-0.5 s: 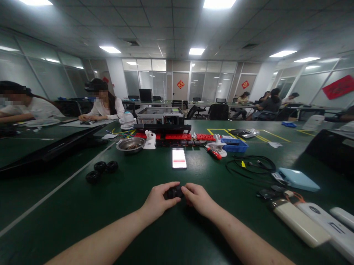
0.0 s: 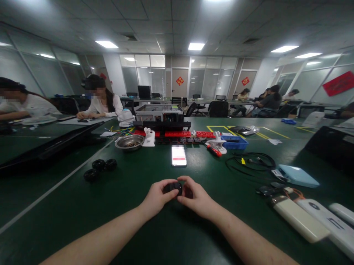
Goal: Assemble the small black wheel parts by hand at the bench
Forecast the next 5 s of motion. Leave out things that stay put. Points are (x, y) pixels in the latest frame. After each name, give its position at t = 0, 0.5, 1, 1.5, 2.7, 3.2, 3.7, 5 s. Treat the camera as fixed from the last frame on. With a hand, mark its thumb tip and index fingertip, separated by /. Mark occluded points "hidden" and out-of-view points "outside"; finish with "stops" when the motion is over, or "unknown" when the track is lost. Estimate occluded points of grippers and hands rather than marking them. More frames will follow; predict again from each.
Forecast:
right hand: (179, 196)/(178, 182) (181, 187)/(181, 191) (182, 184)/(184, 195) (180, 192)/(180, 186) (181, 186)/(183, 192) (184, 180)/(183, 189) (181, 192)/(177, 188) (182, 184)/(182, 193)

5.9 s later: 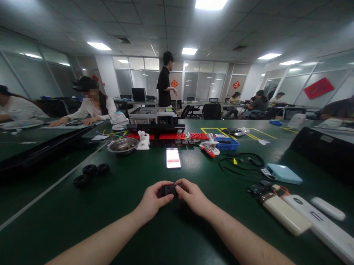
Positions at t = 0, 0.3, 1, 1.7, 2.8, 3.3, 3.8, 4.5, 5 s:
left hand: (172, 195)/(173, 185) (174, 199)/(175, 186) (172, 197)/(174, 183) (171, 193)/(173, 183) (170, 196)/(172, 183) (170, 190)/(172, 183) (172, 198)/(174, 184) (172, 192)/(173, 183) (172, 188)/(175, 193)
right hand: (176, 188)/(174, 189) (175, 186)/(180, 199) (177, 183)/(178, 196) (176, 185)/(175, 192) (176, 185)/(176, 196) (173, 194)/(169, 187) (175, 184)/(179, 194) (177, 183)/(179, 193) (170, 206)/(174, 194)

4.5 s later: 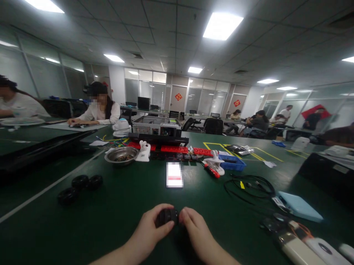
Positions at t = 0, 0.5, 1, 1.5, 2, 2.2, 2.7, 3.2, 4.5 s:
small black wheel assembly: (168, 216) (170, 229) (169, 219) (168, 220) (169, 220) (169, 221) (167, 217) (168, 220) (167, 216)
left hand: (173, 224)/(175, 211) (174, 219)/(177, 225) (172, 227)/(174, 209) (171, 214)/(173, 216) (172, 227)/(174, 208) (172, 229)/(175, 210) (171, 218)/(172, 209) (172, 225)/(175, 209) (171, 219)/(172, 209)
right hand: (180, 211)/(181, 224) (170, 245)/(175, 226) (182, 210)/(180, 230) (175, 234)/(170, 213) (180, 211)/(179, 230) (177, 214)/(178, 231) (176, 220)/(175, 224) (178, 217)/(178, 229) (175, 224)/(173, 217)

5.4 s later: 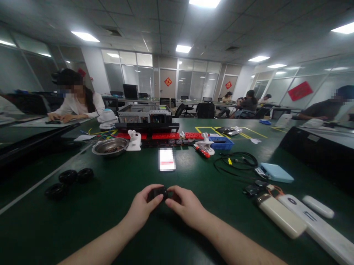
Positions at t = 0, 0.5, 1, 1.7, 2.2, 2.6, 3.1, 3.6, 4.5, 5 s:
small black wheel assembly: (159, 194) (163, 201) (161, 196) stops
left hand: (163, 194)/(163, 188) (164, 207)/(169, 193) (162, 196)/(164, 190) (162, 194)/(164, 189) (164, 202)/(166, 189) (164, 198)/(166, 189) (164, 201)/(165, 189) (161, 193)/(165, 192) (164, 200)/(165, 189) (164, 201)/(165, 189)
right hand: (167, 201)/(166, 194) (170, 192)/(173, 206) (167, 204)/(165, 189) (168, 202)/(165, 197) (170, 191)/(171, 204) (168, 200)/(166, 196) (170, 194)/(168, 194) (167, 207)/(165, 196) (169, 199)/(169, 201) (169, 196)/(171, 199)

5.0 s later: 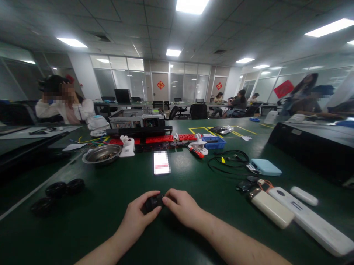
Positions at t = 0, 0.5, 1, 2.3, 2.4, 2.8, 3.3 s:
small black wheel assembly: (154, 202) (156, 203) (156, 201) (156, 197) (156, 198) (157, 206) (158, 214)
left hand: (158, 206)/(159, 193) (157, 198)/(161, 198) (160, 204)/(161, 194) (157, 197)/(160, 196) (157, 199)/(160, 195) (162, 211)/(164, 196) (162, 223)/(163, 202)
right hand: (163, 199)/(165, 202) (163, 213)/(159, 197) (163, 202)/(166, 206) (163, 205)/(162, 196) (162, 207)/(161, 196) (163, 200)/(163, 193) (160, 221)/(153, 207)

